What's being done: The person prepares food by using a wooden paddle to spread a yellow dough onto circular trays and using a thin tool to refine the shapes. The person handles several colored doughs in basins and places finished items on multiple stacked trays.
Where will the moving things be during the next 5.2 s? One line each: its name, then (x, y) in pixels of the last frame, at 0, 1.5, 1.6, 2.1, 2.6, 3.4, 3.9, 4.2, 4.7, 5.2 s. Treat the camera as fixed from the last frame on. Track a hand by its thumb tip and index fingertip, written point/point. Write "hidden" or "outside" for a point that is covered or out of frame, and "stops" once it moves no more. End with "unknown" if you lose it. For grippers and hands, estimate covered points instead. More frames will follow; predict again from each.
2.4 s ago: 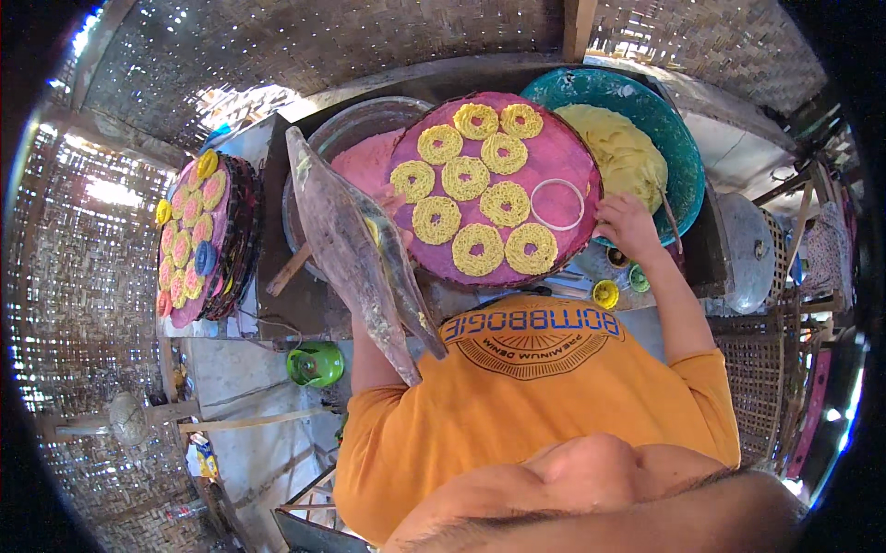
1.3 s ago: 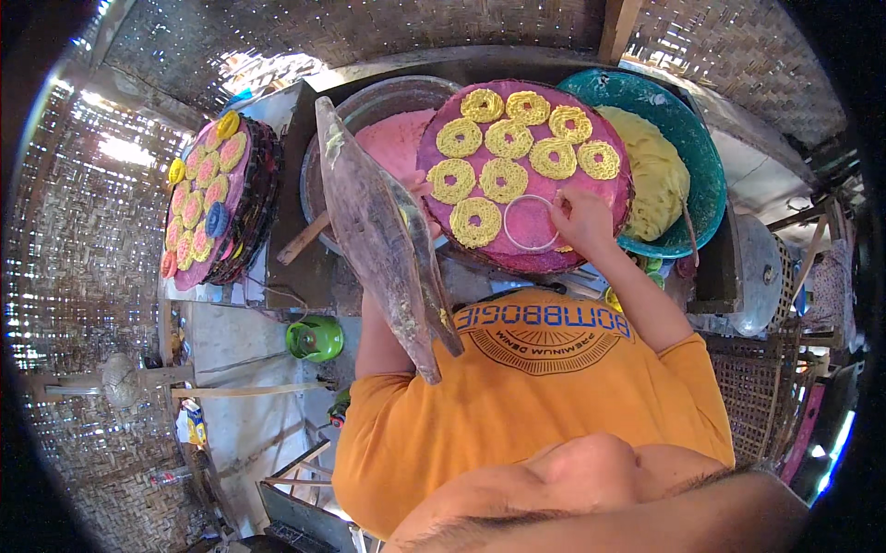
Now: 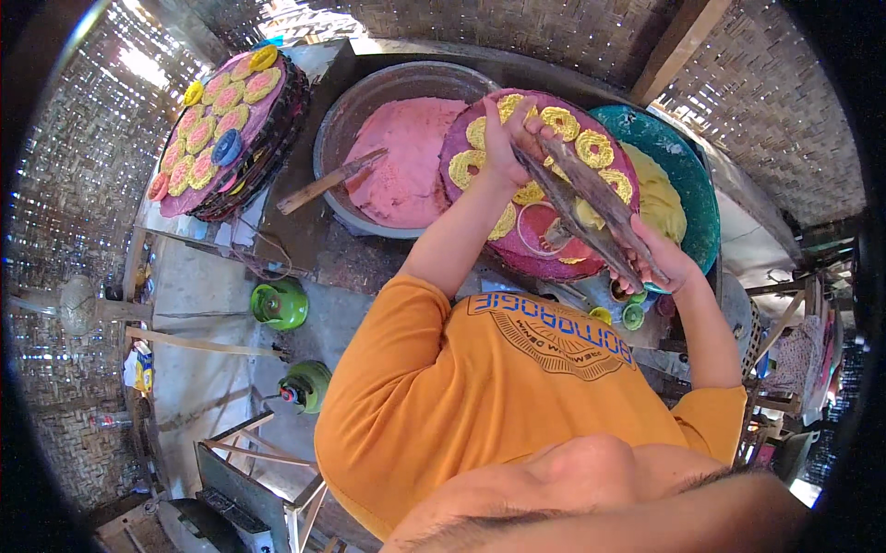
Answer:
thin white ring mold: (544, 228) (544, 228) (544, 228) (538, 230) (536, 230) (584, 221) stops
wooden press barrel with yellow dough: (570, 217) (550, 169) (536, 157) (408, 217) (406, 215) (398, 213) (572, 170) (634, 183) (575, 177) (362, 130)
wooden plunger with white peg and yellow dough: (595, 196) (559, 152) (549, 145) (387, 187) (381, 185) (376, 188) (600, 167) (706, 228) (741, 204) (516, 114)
left hand: (481, 99)/(534, 97) (480, 101)/(511, 92) (531, 158)/(529, 128) (425, 179)/(428, 161) (427, 185)/(429, 162) (431, 183)/(429, 156) (573, 179)/(573, 148) (608, 194)/(611, 178) (612, 178)/(620, 143) (352, 105)/(382, 98)
right hand: (636, 213)/(609, 252) (599, 192)/(585, 208) (593, 189)/(574, 198) (567, 225)/(576, 231) (568, 226)/(573, 229) (612, 225)/(614, 229) (641, 144)/(660, 113) (673, 211)/(707, 178) (816, 267)/(821, 268) (673, 262)/(675, 260)

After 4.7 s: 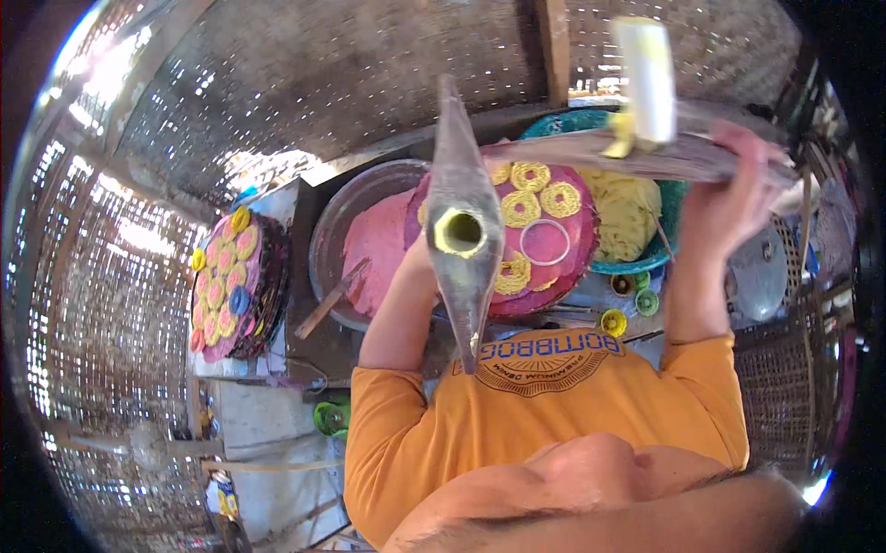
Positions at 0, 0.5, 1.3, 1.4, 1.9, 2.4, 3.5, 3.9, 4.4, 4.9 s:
wooden press barrel with yellow dough: (460, 229) (309, 263) (271, 314) (271, 315) (279, 286) (456, 258) (467, 249) (417, 245) (422, 243) (448, 245)
wooden plunger with white peg and yellow dough: (640, 149) (417, 197) (333, 272) (340, 275) (386, 293) (438, 318) (452, 314) (445, 314) (433, 319) (437, 319)
wooden spatula with yellow dough: (663, 238) (668, 227) (674, 212) (673, 219) (672, 175) (553, 191) (498, 232) (515, 169) (520, 202) (492, 229)
left hand: (487, 214)/(490, 178) (295, 249)/(313, 236) (258, 310)/(272, 284) (261, 308)/(275, 280) (323, 276)/(318, 266) (473, 265)/(467, 227) (464, 251)/(451, 232) (431, 244)/(432, 216) (431, 246)/(424, 227) (449, 252)/(438, 229)
right hand: (753, 147)/(764, 142) (662, 232)/(665, 228) (681, 227)/(681, 223) (681, 231)/(680, 228) (699, 196)/(698, 194) (605, 183)/(581, 150) (538, 228)/(515, 220) (569, 174)/(565, 147) (570, 197)/(568, 174) (512, 234)/(514, 220)

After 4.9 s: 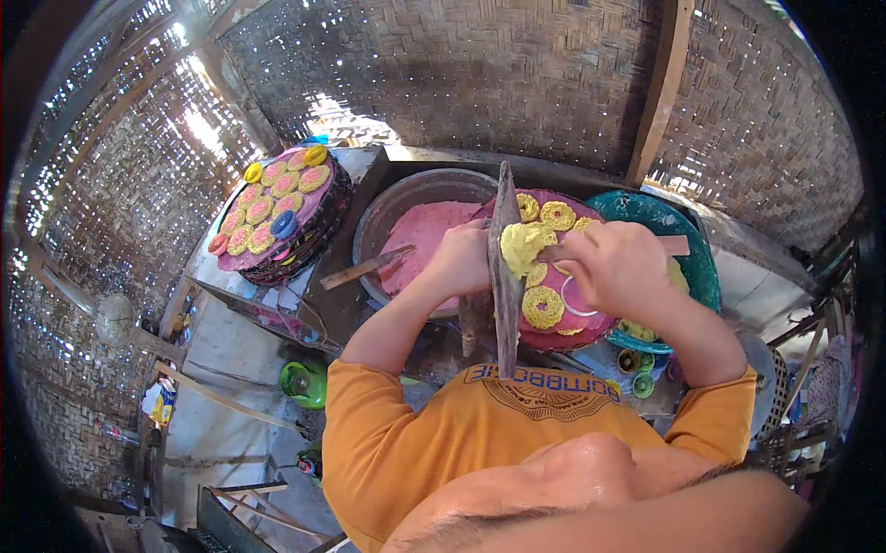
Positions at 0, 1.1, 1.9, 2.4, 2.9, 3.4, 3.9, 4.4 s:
wooden press barrel with yellow dough: (507, 260) (539, 237) (515, 215) (433, 180) (485, 190) (460, 187) (483, 181) (533, 243)
wooden plunger with white peg and yellow dough: (471, 321) (554, 298) (537, 293) (498, 278) (490, 299) (479, 292) (578, 281) (634, 233)
wooden spatula with yellow dough: (574, 252) (590, 224) (609, 242) (709, 265) (552, 277) (609, 322) (665, 325) (665, 325)
left hand: (507, 266)/(502, 243) (544, 227)/(547, 205) (532, 209)/(541, 191) (445, 200)/(454, 197) (468, 219)/(483, 220) (447, 220)/(458, 220) (508, 225)/(521, 202) (548, 268)/(550, 231)
right hand: (576, 266)/(582, 256) (607, 245)/(618, 233) (620, 264)/(625, 251) (713, 288)/(716, 281) (579, 289)/(582, 267) (629, 325)/(632, 308) (655, 288)/(571, 275) (608, 288)/(648, 207)

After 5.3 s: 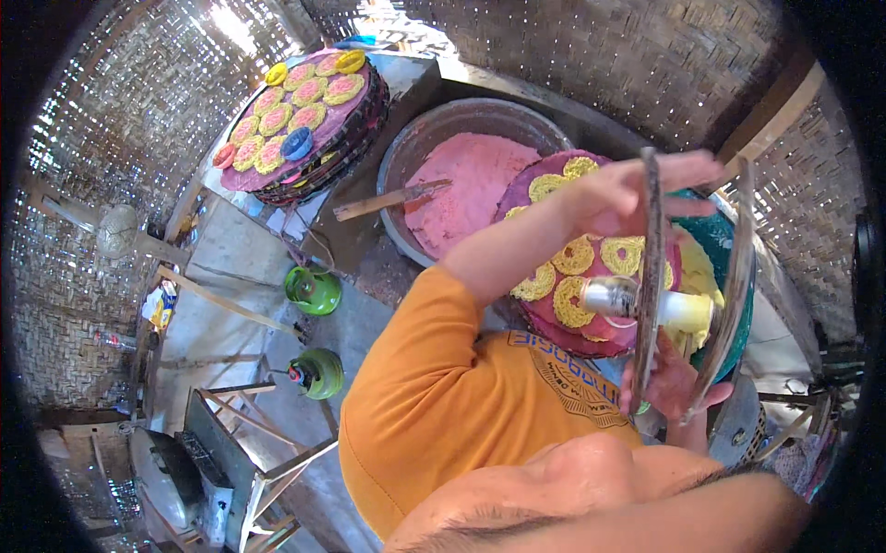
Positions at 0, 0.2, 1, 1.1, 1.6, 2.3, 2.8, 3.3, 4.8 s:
wooden press barrel with yellow dough: (647, 293) (648, 328) (634, 290) (633, 285) (650, 292) (625, 241) (381, 323) (408, 319) (395, 271)
wooden plunger with white peg and yellow dough: (730, 307) (735, 327) (673, 284) (669, 278) (681, 285) (668, 260) (370, 302) (429, 315) (410, 265)
left hand: (627, 249)/(706, 171) (670, 263)/(765, 155) (611, 162)/(639, 182) (607, 153)/(632, 173) (624, 169)/(638, 193) (625, 276)/(641, 214) (399, 311)/(395, 282) (400, 335)/(394, 314) (544, 134)/(599, 143)
right hand: (732, 396)/(654, 327) (740, 390)/(649, 349) (697, 340)/(662, 335) (691, 331)/(661, 328) (699, 339)/(678, 333) (683, 358)/(659, 295) (583, 374)/(596, 359) (580, 398)/(600, 367) (666, 313)/(645, 335)

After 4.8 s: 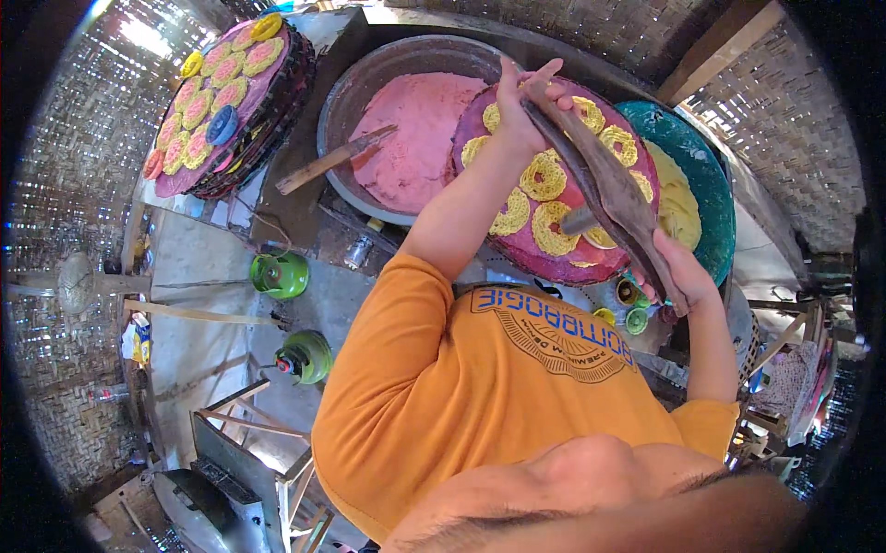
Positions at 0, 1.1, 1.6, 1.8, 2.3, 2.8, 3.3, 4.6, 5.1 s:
wooden press barrel with pink dough: (588, 205) (526, 180) (516, 176) (510, 149) (500, 135) (517, 127) (516, 116) (534, 194) (201, 304)
wooden plunger with white peg and pink dough: (615, 191) (546, 165) (536, 164) (531, 135) (517, 120) (539, 114) (534, 103) (685, 257) (325, 152)
wooden spatula with pink dough: (334, 159) (334, 159) (334, 159) (334, 159) (334, 159) (334, 159) (334, 159) (334, 159) (373, 155)
left hand: (497, 57)/(560, 60) (412, 48)/(475, 38) (398, 67)/(451, 52) (385, 42)/(440, 23) (383, 42)/(427, 33) (444, 40)/(495, 49) (483, 117)/(496, 134) (473, 222)/(463, 217) (242, 296)/(228, 266)
right hand: (657, 229)/(637, 254) (597, 199)/(584, 227) (587, 197)/(575, 208) (588, 171)/(574, 193) (567, 145)/(568, 172) (589, 143)/(582, 173) (584, 148)/(572, 159) (605, 280)/(666, 229) (487, 57)/(546, 25)

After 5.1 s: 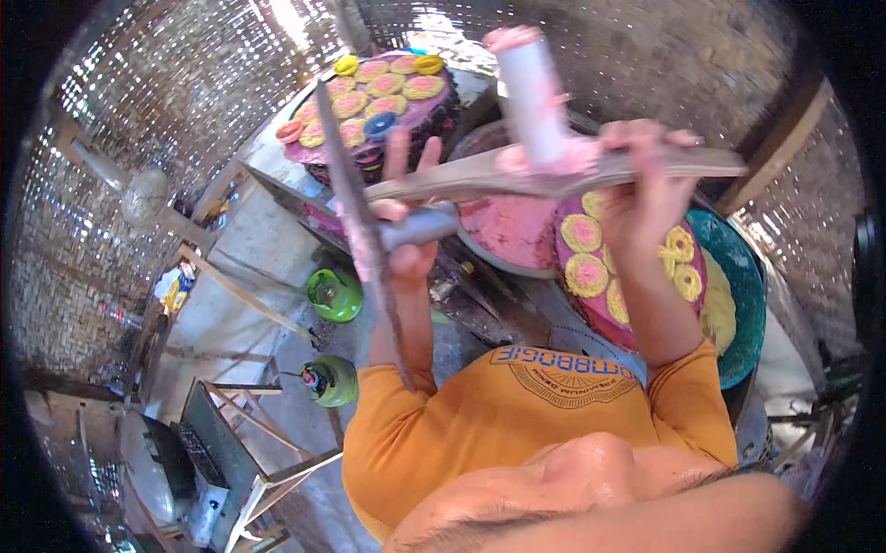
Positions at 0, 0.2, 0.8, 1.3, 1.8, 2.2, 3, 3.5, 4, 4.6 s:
wooden press barrel with pink dough: (363, 238) (283, 264) (310, 265) (303, 268) (291, 278) (282, 291) (505, 243) (492, 227) (507, 238) (475, 219)
wooden plunger with white peg and pink dough: (550, 163) (391, 187) (408, 268) (401, 277) (392, 284) (394, 276) (487, 270) (476, 278) (479, 279) (493, 275)
wooden spatula with pink dough: (488, 202) (501, 205) (540, 214) (558, 155) (539, 170) (558, 164) (633, 231) (631, 201) (627, 229) (616, 212)
left hand: (411, 247)/(407, 218) (305, 263)/(295, 246) (332, 277)/(330, 258) (328, 290)/(322, 272) (321, 300)/(312, 282) (334, 302)/(319, 277) (522, 248)/(512, 217) (505, 230)/(496, 203) (514, 242)/(507, 209) (496, 226)/(493, 188)
right hand: (644, 145)/(672, 135) (463, 178)/(464, 156) (531, 213)/(530, 209) (575, 165)/(573, 162) (558, 180)/(553, 175) (574, 179)/(566, 168) (569, 248)/(561, 231) (644, 206)/(647, 176) (578, 242)/(573, 228) (625, 228)/(635, 197)

